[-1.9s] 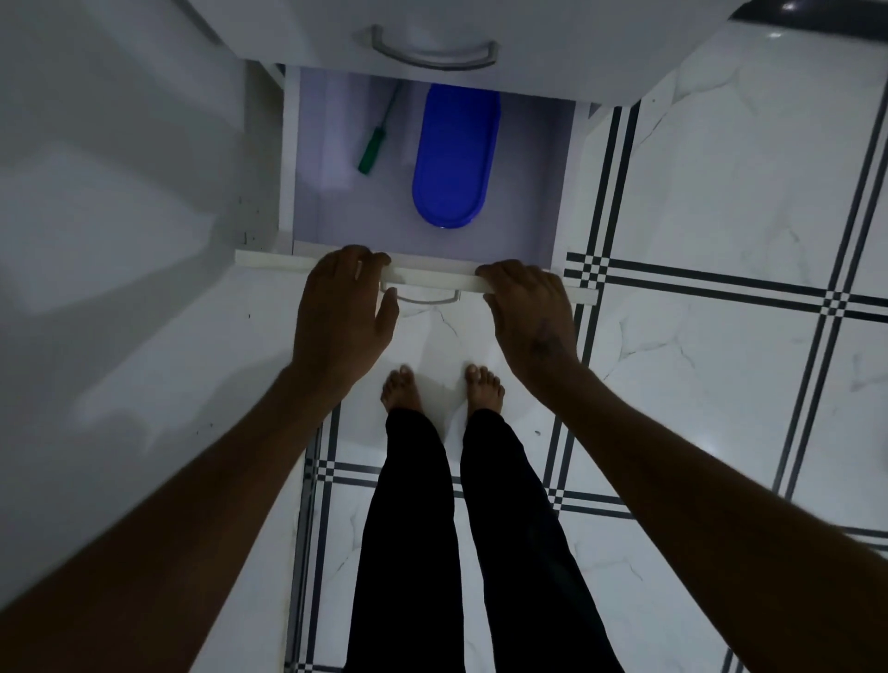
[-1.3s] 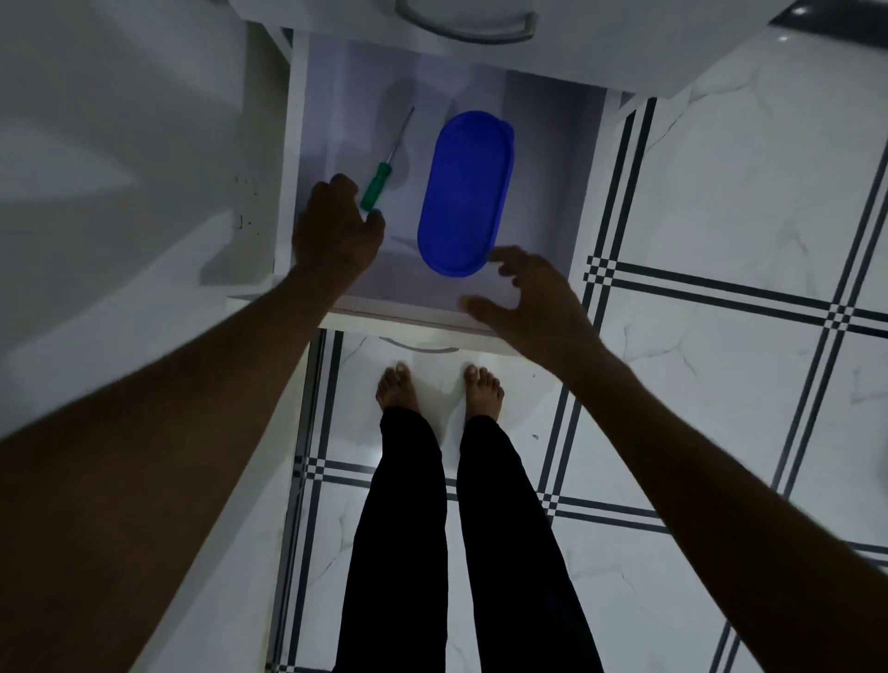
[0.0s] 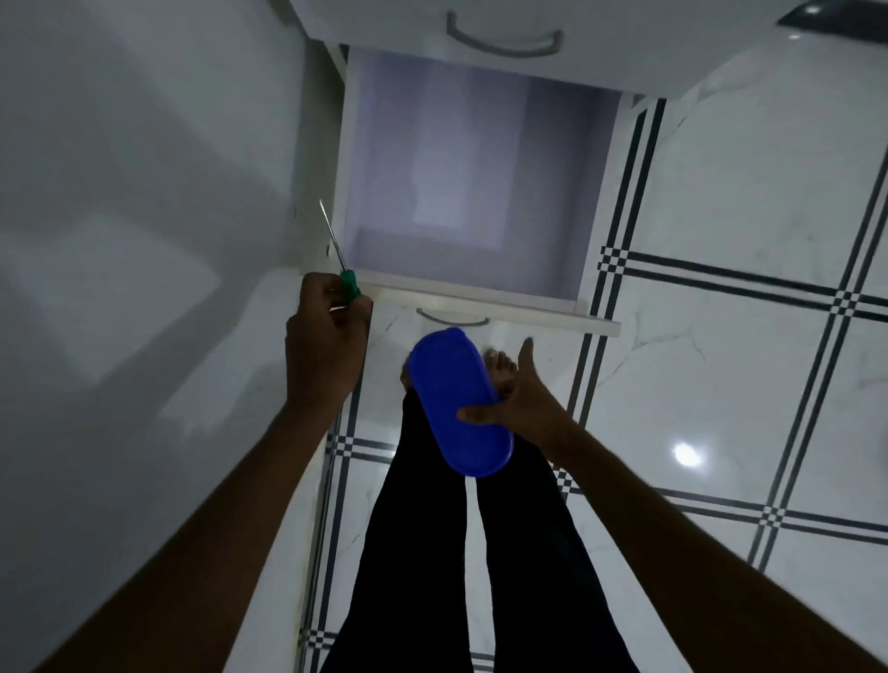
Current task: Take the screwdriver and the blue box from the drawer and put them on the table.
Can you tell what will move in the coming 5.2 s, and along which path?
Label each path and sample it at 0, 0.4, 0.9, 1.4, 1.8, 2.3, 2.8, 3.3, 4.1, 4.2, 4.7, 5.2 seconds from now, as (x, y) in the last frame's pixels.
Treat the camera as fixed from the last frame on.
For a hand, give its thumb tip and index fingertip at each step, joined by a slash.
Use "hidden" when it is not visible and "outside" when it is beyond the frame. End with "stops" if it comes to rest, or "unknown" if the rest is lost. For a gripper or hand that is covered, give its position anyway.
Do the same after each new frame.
white drawer: (472, 194) (477, 179) (485, 107) (489, 100) (494, 101) (494, 101) hidden hidden hidden hidden hidden hidden
green-handled screwdriver: (344, 271) (350, 257) (376, 180) (393, 171) (451, 163) hidden hidden hidden outside outside outside outside
oval box with blue lid: (459, 402) (465, 344) (498, 234) (511, 202) (593, 234) hidden hidden hidden outside outside outside outside
left hand: (365, 295)/(345, 284) (370, 281)/(352, 269) (390, 208)/(374, 193) (407, 197)/(390, 181) (464, 205)/(448, 184) unknown
right hand: (454, 416)/(521, 337) (471, 357)/(532, 291) (492, 250)/(556, 135) (507, 213)/(571, 101) (591, 246)/(687, 151) unknown

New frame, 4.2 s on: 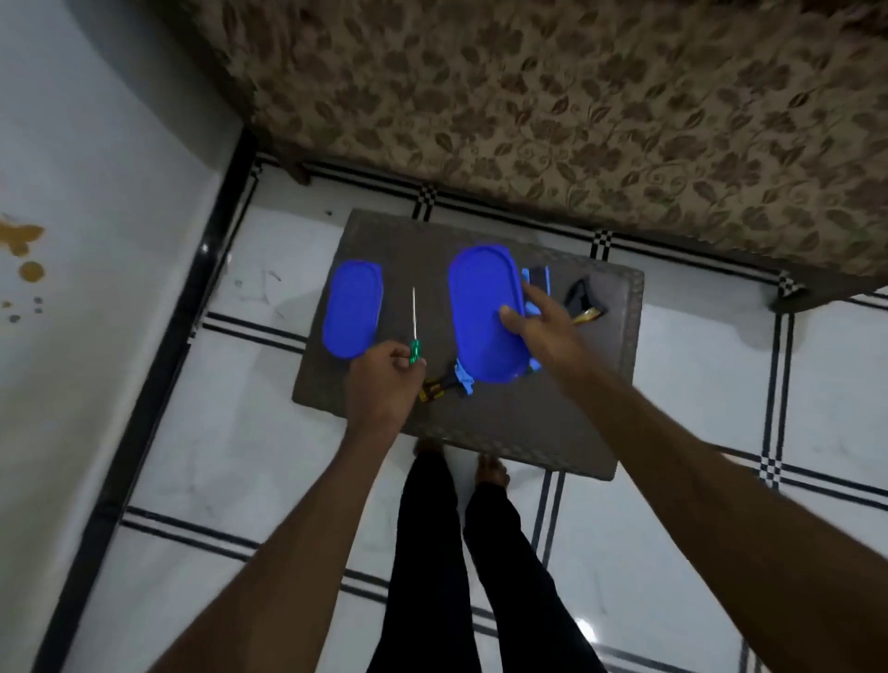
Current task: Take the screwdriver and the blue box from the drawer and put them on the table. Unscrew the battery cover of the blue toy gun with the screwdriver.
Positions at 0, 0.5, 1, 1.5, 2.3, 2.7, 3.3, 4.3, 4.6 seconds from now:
green-handled screwdriver: (415, 341) (396, 366) (390, 372) (385, 349) (397, 356) stops
oval box with blue lid: (488, 314) (428, 262) (427, 271) (435, 275) stops
left hand: (421, 359)/(414, 362) (397, 365)/(389, 368) (392, 375)/(384, 370) (391, 350)/(393, 345) (679, 271)/(654, 267) (583, 274)/(553, 266) (586, 211)/(549, 257) (609, 299)/(605, 320) (626, 302)/(629, 326)
right hand: (501, 310)/(507, 288) (439, 263)/(441, 256) (438, 276)/(448, 263) (517, 280)/(515, 270) (829, 176)/(806, 120) (724, 126)/(677, 95) (571, 41)/(518, 47) (466, 275)/(439, 296) (489, 293)/(464, 323)

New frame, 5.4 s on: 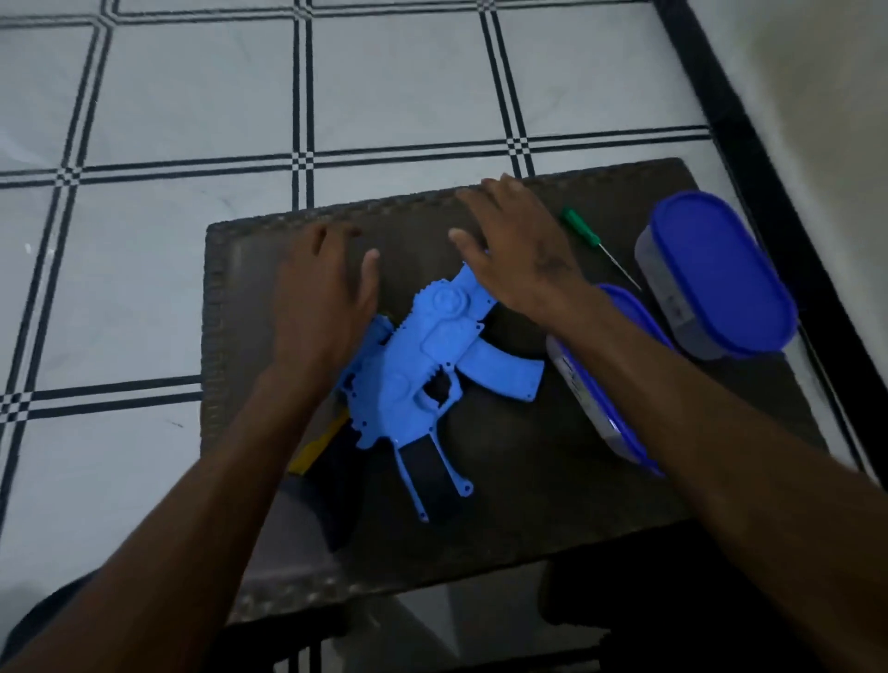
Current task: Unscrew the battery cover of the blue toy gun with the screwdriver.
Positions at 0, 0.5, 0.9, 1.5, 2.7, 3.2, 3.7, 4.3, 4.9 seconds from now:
green-handled screwdriver: (597, 243) (597, 243) (597, 243) (597, 243) (597, 243) (597, 243) (597, 243) (553, 201) (420, 281)
oval box with blue lid: (610, 375) (610, 375) (610, 375) (610, 375) (610, 375) (640, 412) (670, 435) stops
oval box with blue lid: (716, 276) (716, 276) (716, 276) (716, 276) (650, 213) (661, 213) stops
blue toy gun: (420, 354) (420, 354) (420, 354) (420, 354) (420, 354) (420, 354) (420, 354) (386, 319) (368, 343)
dark brown plastic table: (493, 375) (493, 375) (500, 358) (474, 344) (459, 360) stops
left hand: (371, 249)/(357, 231) (368, 494)/(344, 444) (373, 611)/(338, 506) (330, 588)/(287, 468) (470, 368)/(462, 343) (429, 400)/(412, 367) (378, 409)/(359, 372) (352, 334)/(330, 294) (367, 438)/(315, 355)
right hand: (457, 231)/(468, 197) (488, 424)/(494, 366) (480, 576)/(483, 455) (414, 540)/(434, 424) (618, 229)/(654, 178) (591, 401)/(638, 330) (584, 310)/(618, 268) (551, 210)/(556, 196) (403, 303)/(408, 265)

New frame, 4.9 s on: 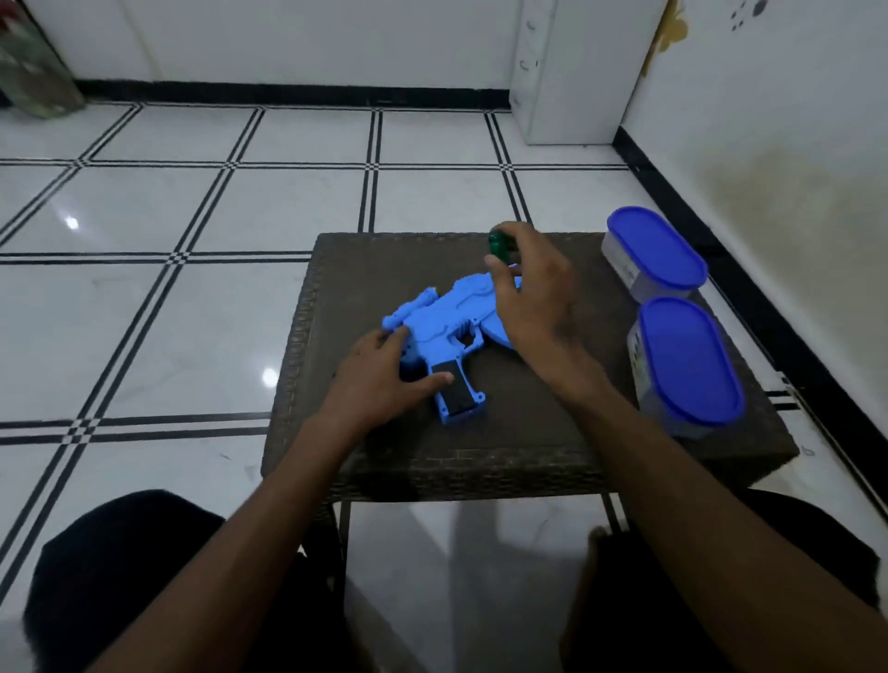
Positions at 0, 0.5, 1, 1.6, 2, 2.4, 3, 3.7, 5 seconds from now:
green-handled screwdriver: (501, 250) (494, 333) (473, 344) (466, 343) (468, 347) (464, 338) (463, 342) (466, 345) (468, 349)
blue toy gun: (447, 319) (446, 318) (440, 318) (438, 316) (433, 318) (435, 316) (434, 318) (420, 318) (419, 318)
left hand: (448, 376)/(405, 327) (453, 384)/(400, 315) (455, 383)/(398, 313) (451, 384)/(400, 315) (453, 384)/(400, 314) (454, 386)/(404, 322) (452, 393)/(400, 314) (453, 391)/(378, 324) (454, 391)/(377, 324)
right hand: (493, 255)/(497, 234) (491, 328)/(494, 289) (475, 341)/(463, 305) (459, 352)/(445, 322) (462, 337)/(446, 309) (444, 341)/(436, 320) (447, 352)/(448, 325) (449, 353)/(454, 327) (467, 342)/(454, 317)

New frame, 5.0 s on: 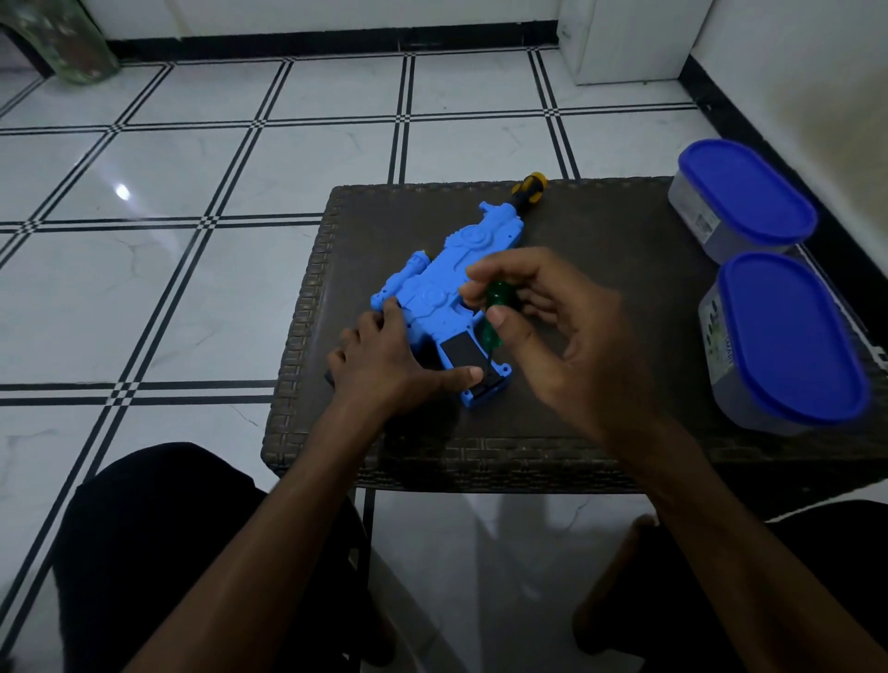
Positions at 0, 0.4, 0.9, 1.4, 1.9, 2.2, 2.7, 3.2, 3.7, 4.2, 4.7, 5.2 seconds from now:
right hand: (493, 314)/(475, 280) (484, 314)/(472, 277) (495, 311)/(476, 277) (499, 307)/(489, 270) (501, 311)/(479, 274) (484, 315)/(476, 284) (486, 314)/(473, 277) (499, 302)/(482, 266) (501, 306)/(489, 264) (499, 308)/(484, 266) (499, 314)/(481, 272) (503, 321)/(478, 282)

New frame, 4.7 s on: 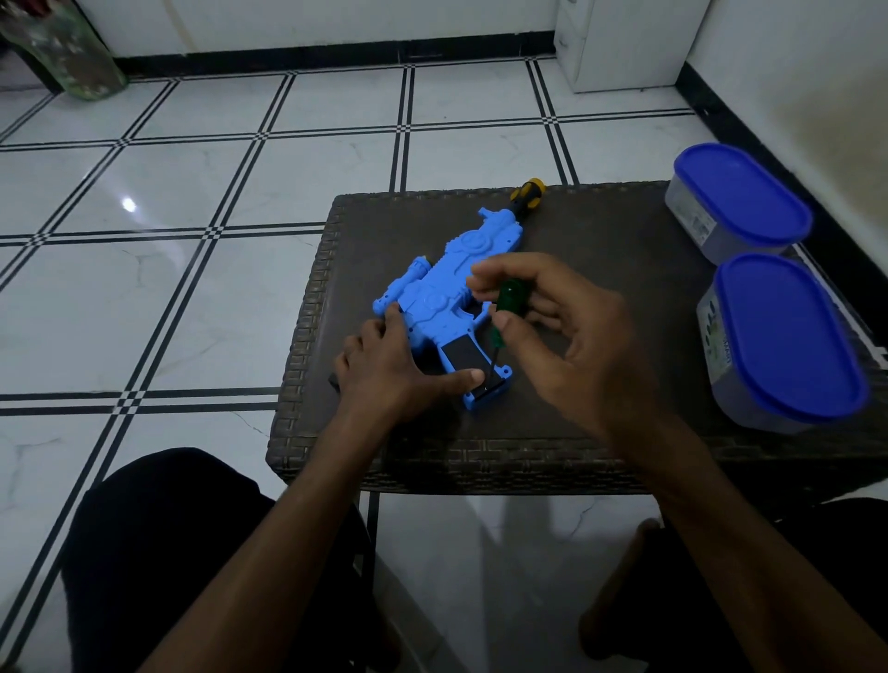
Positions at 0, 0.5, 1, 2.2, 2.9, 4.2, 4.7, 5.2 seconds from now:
green-handled screwdriver: (502, 322) (498, 326) (508, 322) (578, 276) (629, 289) (621, 355) stops
right hand: (498, 316)/(479, 275) (502, 323)/(477, 285) (494, 324)/(465, 294) (580, 257)/(589, 207) (632, 274)/(639, 251) (597, 356)/(598, 289) (597, 358)/(606, 272) (601, 375)/(594, 300)

